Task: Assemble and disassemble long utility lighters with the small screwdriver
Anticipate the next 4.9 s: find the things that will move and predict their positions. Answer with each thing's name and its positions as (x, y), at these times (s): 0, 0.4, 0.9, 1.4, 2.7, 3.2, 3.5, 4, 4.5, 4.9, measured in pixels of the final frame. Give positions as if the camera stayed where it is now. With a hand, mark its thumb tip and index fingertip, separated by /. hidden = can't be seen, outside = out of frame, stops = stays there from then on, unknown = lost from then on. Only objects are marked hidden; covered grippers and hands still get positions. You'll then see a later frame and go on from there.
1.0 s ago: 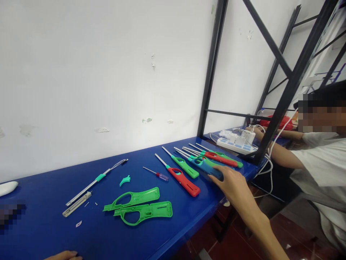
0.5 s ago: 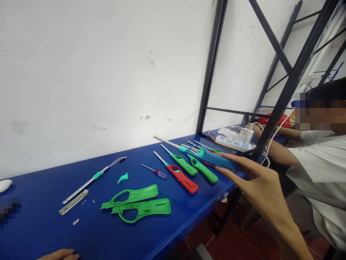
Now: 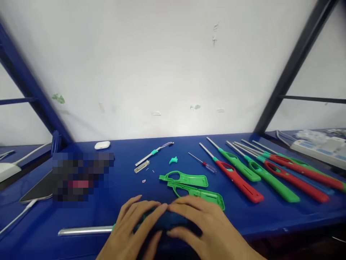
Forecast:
blue utility lighter: (159, 222) (153, 214) (148, 214) (148, 214) (157, 219) (159, 220) (160, 215) stops
small purple-handled screwdriver: (204, 164) (204, 164) (209, 154) (245, 165) (203, 187) (202, 190) (191, 178) (184, 182) (180, 180) (175, 177)
tiny screw: (153, 171) (153, 171) (157, 176) (164, 182) (177, 201) (182, 200) hidden hidden hidden hidden
right hand: (172, 232)/(165, 211) (205, 158)/(205, 160) (215, 159)/(217, 160) (266, 145)/(247, 155) (212, 169)/(205, 169) (209, 179)/(199, 168) (191, 166)/(187, 165) (183, 171)/(179, 172) (178, 175)/(173, 177) (175, 178)/(160, 166)

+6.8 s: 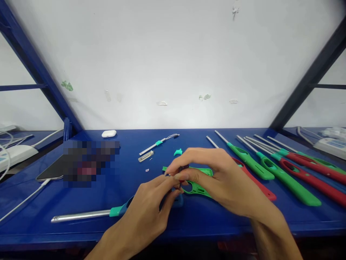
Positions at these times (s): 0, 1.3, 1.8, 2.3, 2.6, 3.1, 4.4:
left hand: (175, 189)/(183, 193) (175, 187)/(182, 191) (175, 188)/(180, 195) (177, 188)/(184, 189) (177, 188)/(187, 183) (177, 189)/(188, 176) (177, 187)/(184, 192)
right hand: (179, 172)/(168, 177) (170, 182)/(158, 172) (171, 178)/(164, 171) (176, 169)/(162, 166) (174, 165)/(175, 168) (178, 159)/(177, 161) (182, 165)/(171, 171)

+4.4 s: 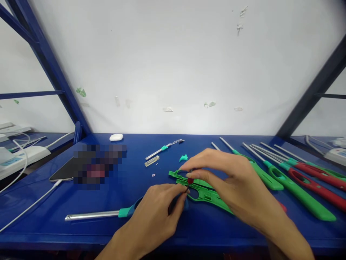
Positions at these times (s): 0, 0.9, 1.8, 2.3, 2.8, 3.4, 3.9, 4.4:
blue utility lighter: (170, 207) (170, 206) (171, 205) (141, 204) (152, 201) (150, 198) (154, 182) (153, 190)
small purple-handled screwdriver: (190, 181) (186, 176) (183, 179) (182, 185) (183, 188) (196, 173) (210, 161) (204, 165)
left hand: (184, 194)/(191, 199) (184, 194)/(188, 208) (184, 193)/(185, 211) (185, 197)/(186, 211) (138, 213)/(150, 181) (119, 201)/(135, 192) (127, 187)/(137, 175) (134, 184)/(146, 163)
right hand: (191, 171)/(182, 177) (181, 178)/(182, 173) (179, 172)/(182, 171) (188, 172)/(184, 177) (188, 174)/(191, 171) (216, 153)/(209, 152) (217, 160)/(216, 159) (153, 206)/(139, 185)

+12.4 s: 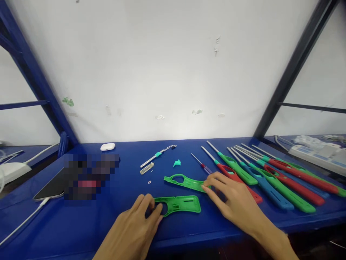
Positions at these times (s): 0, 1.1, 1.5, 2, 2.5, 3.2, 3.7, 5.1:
green lighter shell half: (177, 205) (179, 211) (175, 213) (173, 214) (173, 214) (165, 214) (181, 216) (165, 215)
metal nozzle tube with teal collar: (158, 155) (156, 156) (152, 154) (151, 143) (132, 196) (137, 207) stops
left hand: (147, 216)/(164, 209) (145, 206)/(154, 203) (144, 207)/(153, 204) (123, 199)/(131, 193) (125, 202)/(137, 188) (120, 214)/(145, 203) (119, 214)/(147, 201) (142, 208)/(150, 207)
right hand: (207, 188)/(205, 192) (162, 158)/(159, 150) (156, 159)/(153, 152) (165, 145)/(157, 144) (150, 193)/(127, 186) (165, 205)/(155, 206) (168, 204)/(162, 201) (165, 208)/(156, 212)

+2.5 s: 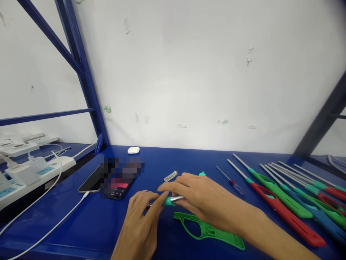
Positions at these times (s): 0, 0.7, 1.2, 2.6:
green lighter shell half: (210, 231) (195, 227) (213, 233) (196, 228)
metal nozzle tube with teal collar: (169, 201) (169, 213) stops
left hand: (154, 204)/(168, 193) (149, 216)/(173, 210) (148, 216)/(174, 208) (170, 214)/(177, 215)
right hand: (179, 200)/(159, 189) (193, 217)/(182, 215) (196, 216)/(189, 212) (195, 220)/(183, 222)

